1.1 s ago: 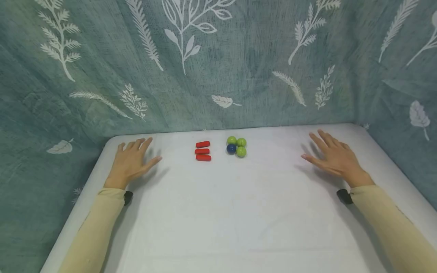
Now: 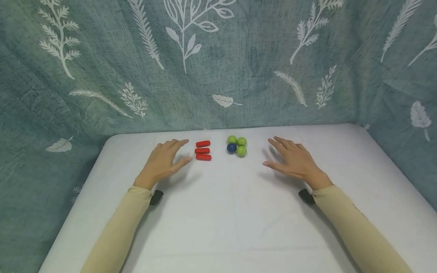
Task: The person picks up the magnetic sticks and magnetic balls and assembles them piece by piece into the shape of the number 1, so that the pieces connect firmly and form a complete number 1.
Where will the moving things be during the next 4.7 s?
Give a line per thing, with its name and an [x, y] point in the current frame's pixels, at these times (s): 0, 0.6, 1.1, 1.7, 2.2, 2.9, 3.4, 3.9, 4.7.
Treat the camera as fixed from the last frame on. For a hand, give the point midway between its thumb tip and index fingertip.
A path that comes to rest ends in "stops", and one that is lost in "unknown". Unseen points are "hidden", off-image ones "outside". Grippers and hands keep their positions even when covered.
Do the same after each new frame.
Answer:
red magnetic stick: [203, 158] [203, 158] [203, 158] [203, 158] [203, 159] [205, 160] [210, 162] [218, 164] [222, 164]
left hand: [196, 149] [206, 149] [210, 154] [210, 158] [211, 158] [212, 159] [216, 161] [224, 163] [227, 164]
right hand: [271, 151] [253, 150] [240, 151] [241, 152] [241, 153] [241, 153] [241, 153] [237, 147] [235, 148]

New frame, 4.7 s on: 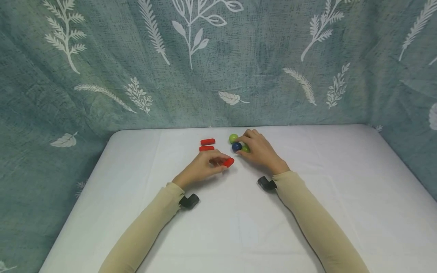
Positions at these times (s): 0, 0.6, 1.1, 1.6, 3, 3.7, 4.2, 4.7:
red magnetic stick: [227, 163] [228, 163] [229, 161] [237, 159] stops
blue magnetic ball: [236, 146] [236, 148] [240, 137] [244, 138] [239, 146] stops
left hand: [232, 163] [233, 163] [235, 161] [242, 159] stops
right hand: [240, 147] [240, 147] [246, 137] [248, 138] [244, 149] stops

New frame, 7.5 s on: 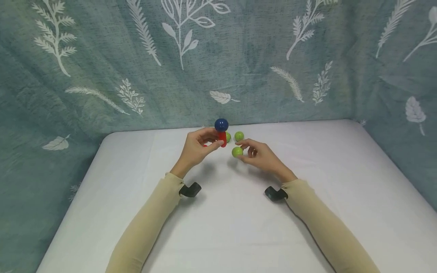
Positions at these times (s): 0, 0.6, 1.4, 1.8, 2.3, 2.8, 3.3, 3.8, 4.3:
blue magnetic ball: [221, 125] [225, 126] [229, 130] stops
green magnetic ball: [238, 152] [230, 156] stops

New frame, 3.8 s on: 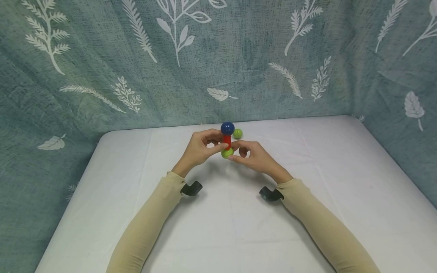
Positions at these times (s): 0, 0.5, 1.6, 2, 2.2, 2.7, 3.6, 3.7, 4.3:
red magnetic stick: [200, 145] [200, 145] [200, 145] [200, 145] [200, 145] [200, 145] [208, 147] [216, 150] [229, 159]
left hand: [231, 141] [231, 141] [233, 143] [219, 135] [209, 136] [204, 144] [216, 147] [222, 150] [233, 157]
right hand: [233, 153] [239, 144] [234, 132] [235, 131] [235, 131] [235, 131] [238, 129] stops

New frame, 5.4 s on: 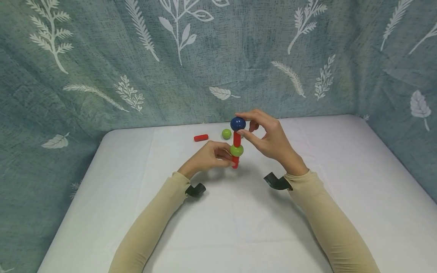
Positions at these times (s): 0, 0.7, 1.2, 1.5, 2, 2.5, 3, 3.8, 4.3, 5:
red magnetic stick: [237, 139] [237, 140] [238, 139] [236, 140] [235, 141] [233, 145] [233, 146] [230, 151] [230, 154] [230, 158]
blue magnetic ball: [238, 124] [237, 124] [238, 123] [237, 124] [237, 124] [234, 128] [233, 131] [229, 138] [228, 141] [228, 148]
green magnetic ball: [236, 150] [237, 152] [237, 152] [234, 154] [233, 155] [232, 160] [233, 161] [232, 165] [231, 167] [232, 171]
red magnetic stick: [236, 162] [237, 164] [236, 165] [232, 168] [230, 171] [230, 176] [231, 177] [230, 180] [231, 182] [232, 185]
left hand: [239, 160] [241, 160] [241, 160] [237, 158] [233, 160] [234, 163] [237, 167] [237, 173] [237, 177] [238, 182]
right hand: [242, 126] [241, 126] [243, 124] [242, 124] [241, 126] [238, 129] [237, 131] [234, 138] [233, 140] [231, 147]

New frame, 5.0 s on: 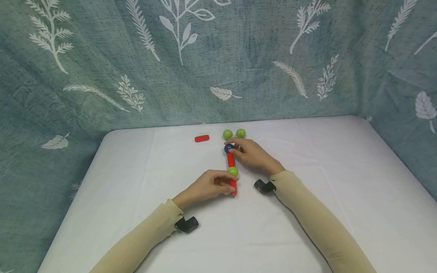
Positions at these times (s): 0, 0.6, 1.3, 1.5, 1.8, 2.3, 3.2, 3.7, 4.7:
green magnetic ball: [241, 133] [241, 133] [241, 133] [241, 133] [241, 133] [241, 133] [241, 133] [241, 133] [248, 148]
left hand: [239, 183] [239, 184] [242, 185] [241, 185] [241, 185] [238, 181] [236, 172] stops
right hand: [232, 147] [231, 148] [231, 148] [231, 149] [231, 149] [233, 145] [247, 134] [244, 130] [251, 147]

